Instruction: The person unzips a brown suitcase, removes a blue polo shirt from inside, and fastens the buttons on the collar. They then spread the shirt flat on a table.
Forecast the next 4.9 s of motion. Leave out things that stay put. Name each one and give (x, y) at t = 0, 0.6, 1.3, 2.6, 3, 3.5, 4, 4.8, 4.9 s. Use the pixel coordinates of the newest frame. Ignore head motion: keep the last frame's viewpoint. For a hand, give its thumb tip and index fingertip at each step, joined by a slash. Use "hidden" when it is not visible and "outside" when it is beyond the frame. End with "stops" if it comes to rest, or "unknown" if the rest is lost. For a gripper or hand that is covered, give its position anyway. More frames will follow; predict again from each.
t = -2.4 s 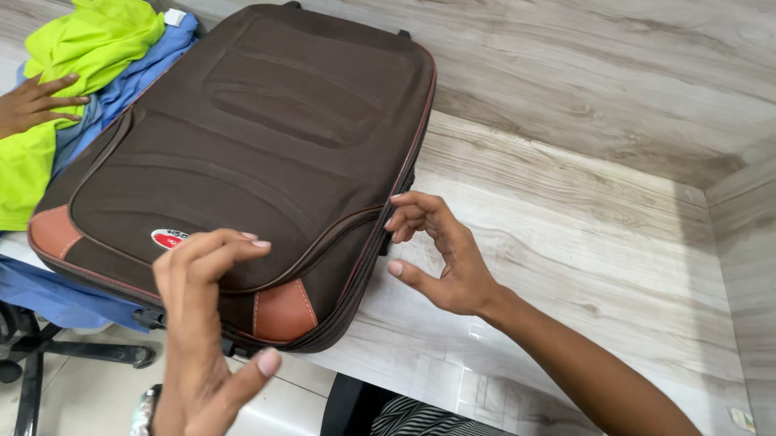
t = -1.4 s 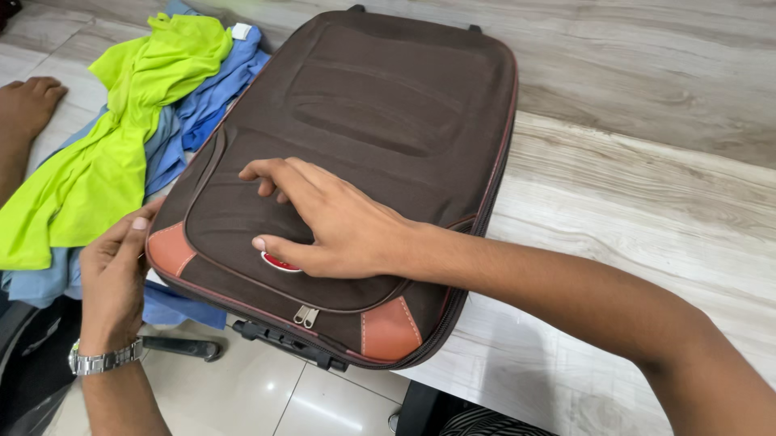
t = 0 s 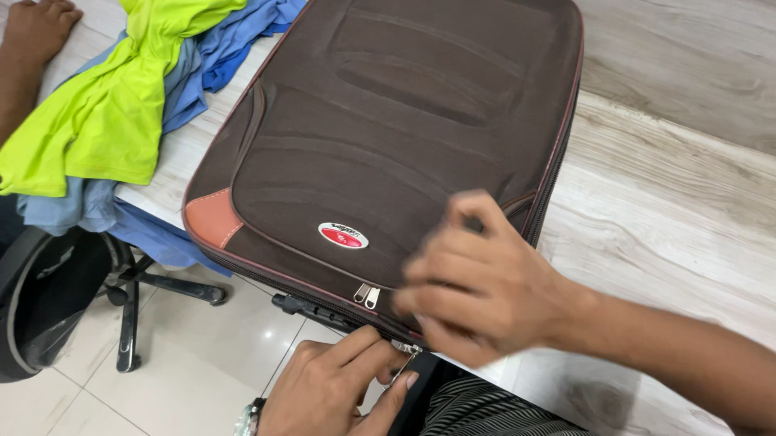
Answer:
brown suitcase: (394, 151) (434, 159) (457, 159) (466, 175) (464, 171) (440, 158) (382, 165) (396, 174) (398, 174)
left hand: (406, 376)/(394, 362) (476, 391)/(460, 360) (476, 364)/(488, 341) (521, 358)/(536, 354) (521, 355)/(529, 364) (518, 387)/(529, 366) (592, 269)/(569, 228) (605, 123)/(592, 119) (605, 123)/(592, 122)
right hand: (422, 311)/(409, 298) (458, 362)/(471, 345) (514, 370)/(537, 376) (550, 383)/(571, 405) (597, 333)/(617, 353) (600, 155)/(608, 162) (593, 66)/(604, 71) outside outside

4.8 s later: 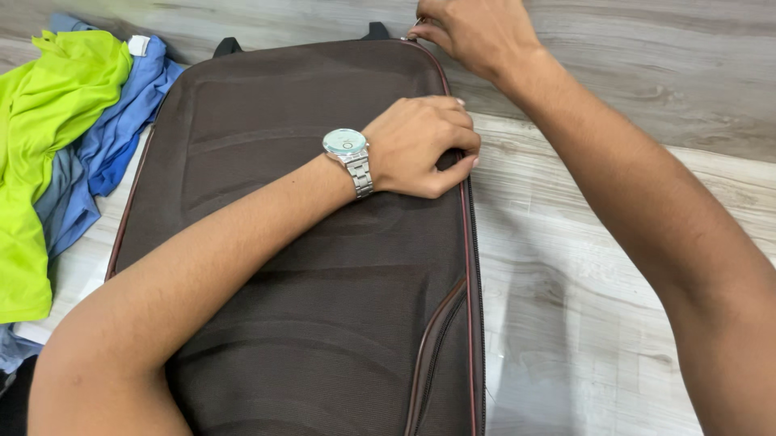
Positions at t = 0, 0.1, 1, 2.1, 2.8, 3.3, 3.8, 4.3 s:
brown suitcase: (297, 248) (300, 246) (287, 275) (286, 288) (296, 279) (319, 282) (316, 287) (286, 283)
left hand: (471, 161)/(462, 157) (472, 161)/(464, 160) (545, 261)/(534, 253) (278, 61)/(267, 57) (300, 51)/(296, 47) (261, 97)/(247, 114) (280, 109)/(259, 89) outside/(444, 425)
right hand: (412, 30)/(428, 16) (403, 26)/(417, 8) (417, 67)/(430, 54) (409, 104)/(432, 96) (393, 96)/(422, 95) (484, 121)/(494, 136) (490, 147)/(509, 162) (490, 126)/(479, 112)

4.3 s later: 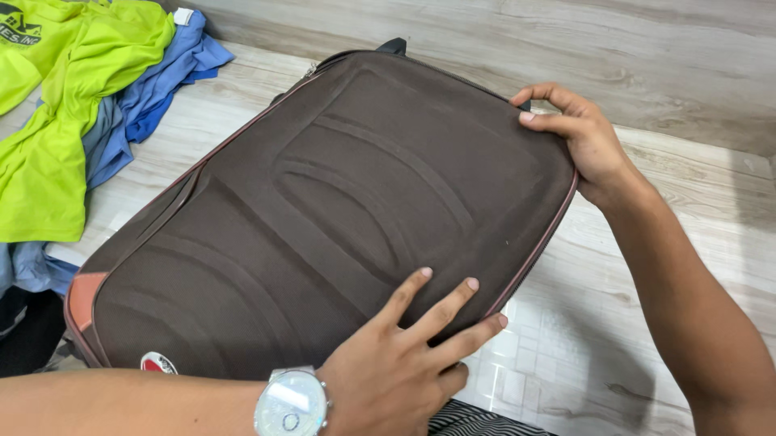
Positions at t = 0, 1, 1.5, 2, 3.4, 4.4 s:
brown suitcase: (327, 236) (355, 258) (350, 262) (352, 263) (326, 235) (315, 226)
dark blue polo shirt: hidden (421, 244) (421, 244) (421, 244) (412, 205) (400, 187)
left hand: (461, 409)/(468, 373) (207, 207)/(168, 150) (239, 159)/(233, 107) (233, 115)/(229, 77) (272, 124)/(279, 94) (256, 128)/(261, 77)
right hand: (526, 111)/(515, 99) (419, 180)/(409, 116) (419, 187)/(419, 140) (422, 196)/(440, 148) (384, 134)/(403, 111) (363, 108)/(385, 89)

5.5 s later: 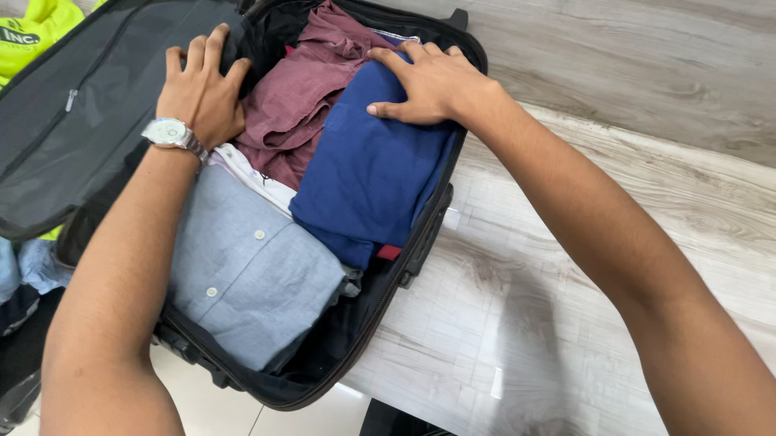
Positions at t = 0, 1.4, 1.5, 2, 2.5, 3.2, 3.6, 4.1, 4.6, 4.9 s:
brown suitcase: (285, 194) (287, 167) stops
dark blue polo shirt: (373, 157) (478, 173) (531, 203) (723, 310) (624, 281) (629, 296) (625, 289) stops
left hand: (237, 100)/(241, 65) (478, 186)/(452, 122) (530, 221)/(507, 144) (683, 273)/(655, 178) (603, 376)/(626, 282) (597, 289)/(586, 280) (589, 235)/(581, 244) (579, 223)/(573, 229) stops
right hand: (374, 113)/(375, 53) (513, 92)/(518, 67) (573, 118)/(572, 98) outside (697, 250)/(704, 241) (679, 309)/(691, 264) (683, 292)/(690, 279) (687, 277)/(689, 276) stops

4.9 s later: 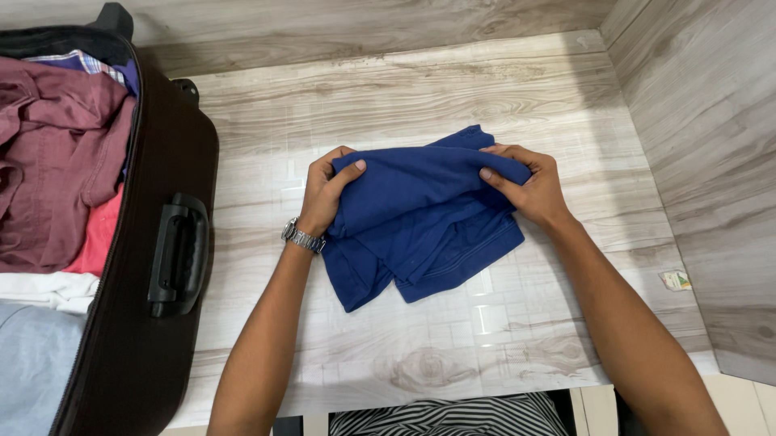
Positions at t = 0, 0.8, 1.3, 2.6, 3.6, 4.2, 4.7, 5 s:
dark blue polo shirt: (421, 216) (423, 212) (413, 204) (426, 191) (434, 207) (432, 210) (436, 205) (438, 164)
left hand: (363, 164)/(363, 171) (355, 157)/(357, 167) (313, 139)/(319, 134) (433, 240)/(414, 251) (382, 169)/(350, 125) (366, 182)/(371, 169) (399, 194)/(396, 162) (401, 148)/(393, 122)
right hand: (482, 175)/(483, 165) (489, 146)/(487, 139) (475, 165)/(498, 117) (460, 179)/(478, 143) (457, 175)/(490, 124) (465, 178)/(479, 148) (449, 190)/(460, 156) (457, 131)/(466, 112)

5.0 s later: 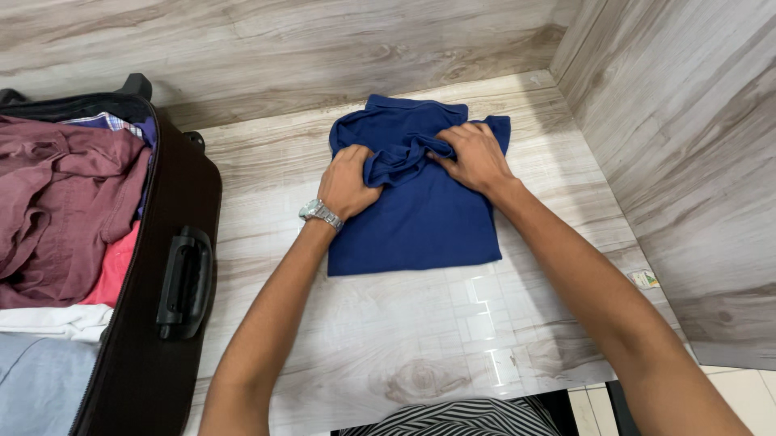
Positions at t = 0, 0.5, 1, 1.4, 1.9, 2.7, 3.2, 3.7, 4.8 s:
dark blue polo shirt: (416, 188) (413, 242) (420, 254) (418, 256) (430, 258) (428, 282) (423, 248) (420, 255) (417, 283)
left hand: (381, 176)/(372, 154) (373, 312)/(376, 295) (396, 214)/(398, 184) (342, 192)/(348, 190) (424, 256)/(430, 258) (385, 218)/(384, 193) (338, 169)/(340, 167) (363, 249)/(362, 180) (345, 269)/(346, 220)
right hand: (430, 158)/(437, 141) (482, 289)/(446, 271) (422, 202)/(427, 181) (434, 186)/(445, 169) (397, 174)/(409, 153) (410, 179)/(385, 184) (471, 101)/(462, 113) (473, 107)/(479, 121) (467, 233)/(452, 211)

